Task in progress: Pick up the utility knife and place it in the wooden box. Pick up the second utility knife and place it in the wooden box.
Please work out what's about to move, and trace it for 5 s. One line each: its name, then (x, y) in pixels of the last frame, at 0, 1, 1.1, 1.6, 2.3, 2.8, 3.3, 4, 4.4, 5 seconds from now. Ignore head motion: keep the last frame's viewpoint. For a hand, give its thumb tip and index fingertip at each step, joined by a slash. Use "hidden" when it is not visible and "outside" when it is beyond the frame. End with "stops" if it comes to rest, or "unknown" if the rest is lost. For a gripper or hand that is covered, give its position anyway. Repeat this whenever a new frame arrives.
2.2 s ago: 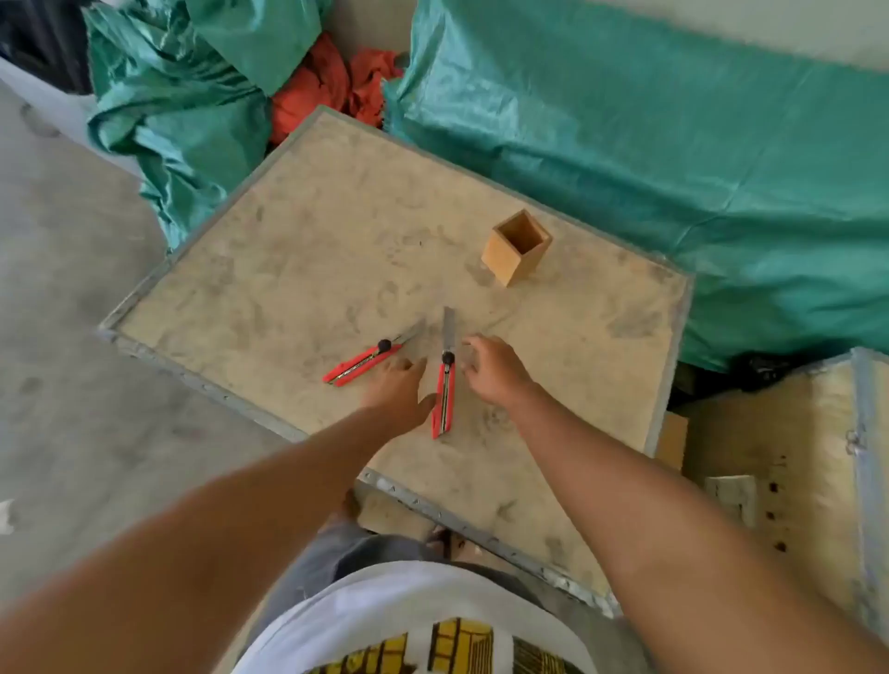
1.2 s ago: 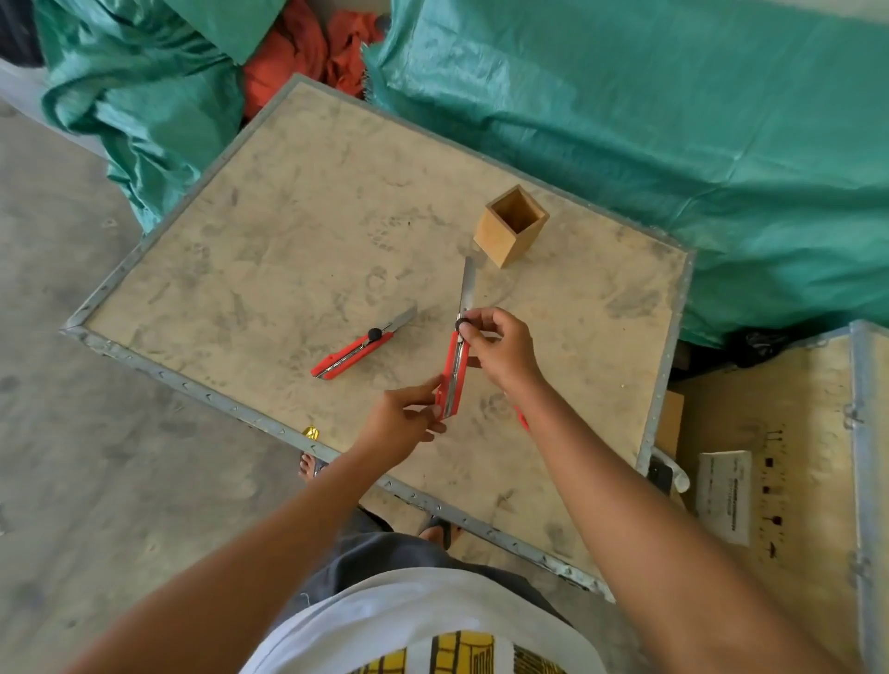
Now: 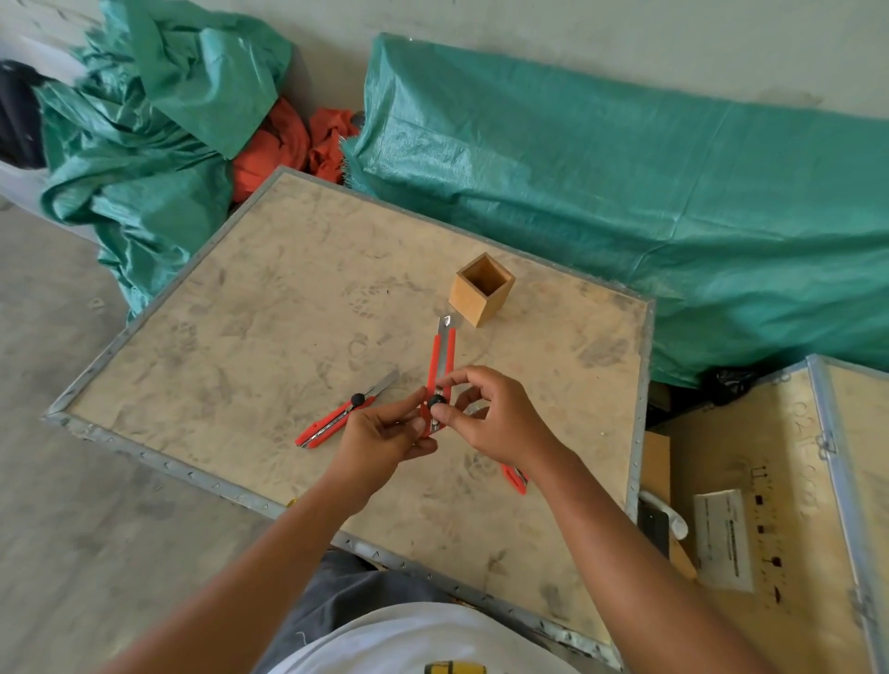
red utility knife: (440, 372) (503, 282) (510, 262) (507, 264) (500, 272) stops
red utility knife: (340, 414) (340, 414) (340, 414) (340, 414) (340, 414) (345, 415) (342, 421) (417, 364) (444, 340) (459, 325)
left hand: (421, 428)/(429, 396) (471, 318)/(490, 290) (478, 294)/(491, 271) (479, 291)/(466, 268) (441, 306)/(433, 297) (327, 424)/(317, 402) (317, 443)/(322, 427) (389, 425)/(392, 382) (428, 403)/(429, 361) (436, 389)/(438, 344)
right hand: (435, 407)/(437, 386) (511, 285)/(508, 268) (518, 265)/(514, 248) (513, 261)/(509, 252) (481, 305)/(481, 290) (366, 402)/(368, 391) (350, 400)/(353, 395) (424, 339)/(422, 327) (446, 373)/(435, 345) (451, 365)/(451, 346)

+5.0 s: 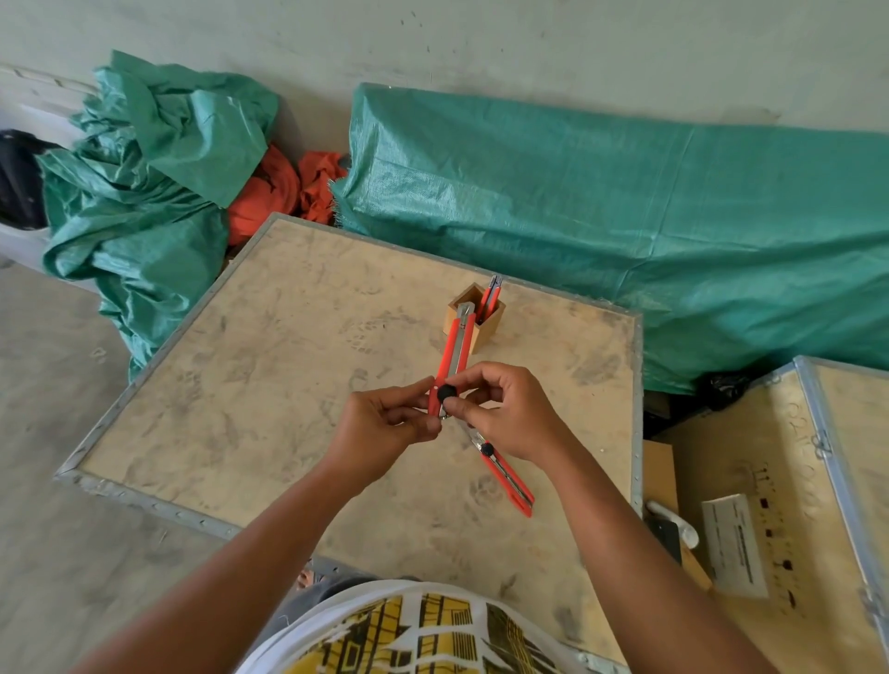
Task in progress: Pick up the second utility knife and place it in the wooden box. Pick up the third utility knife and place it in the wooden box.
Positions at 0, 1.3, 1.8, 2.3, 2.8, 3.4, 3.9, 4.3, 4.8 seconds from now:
red utility knife: (453, 361) (486, 283) (475, 298) stops
red utility knife: (499, 467) (499, 467) (499, 467) (499, 467) (499, 469) (496, 451) (481, 424) (475, 404) (469, 398)
left hand: (435, 426)/(434, 382) (476, 316)/(462, 290) (469, 319)/(464, 298) (475, 378)/(463, 357) (505, 483)/(506, 474) (489, 483)/(494, 453) (469, 461)/(474, 436) (459, 443)/(466, 422) (458, 438)/(460, 416)
right hand: (448, 402)/(446, 383) (491, 293)/(482, 281) (490, 306)/(479, 294) (507, 363)/(498, 350) (496, 454)/(480, 440) (501, 433)/(496, 422) (493, 421)/(483, 405) (481, 438)/(472, 420) (475, 434)/(478, 417)

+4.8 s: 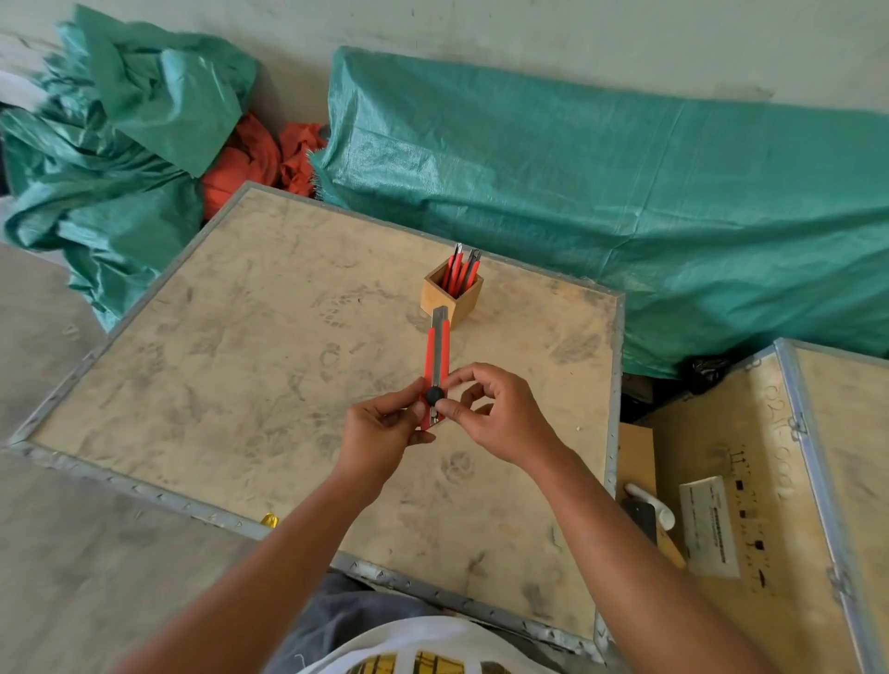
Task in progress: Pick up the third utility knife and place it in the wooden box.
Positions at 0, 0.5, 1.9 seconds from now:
red utility knife: (436, 368) (443, 362) (470, 262)
left hand: (423, 409)/(426, 386) (428, 401)/(432, 378) (451, 290)/(442, 267)
right hand: (440, 404)/(443, 386) (444, 398)/(443, 375) (470, 271)/(469, 256)

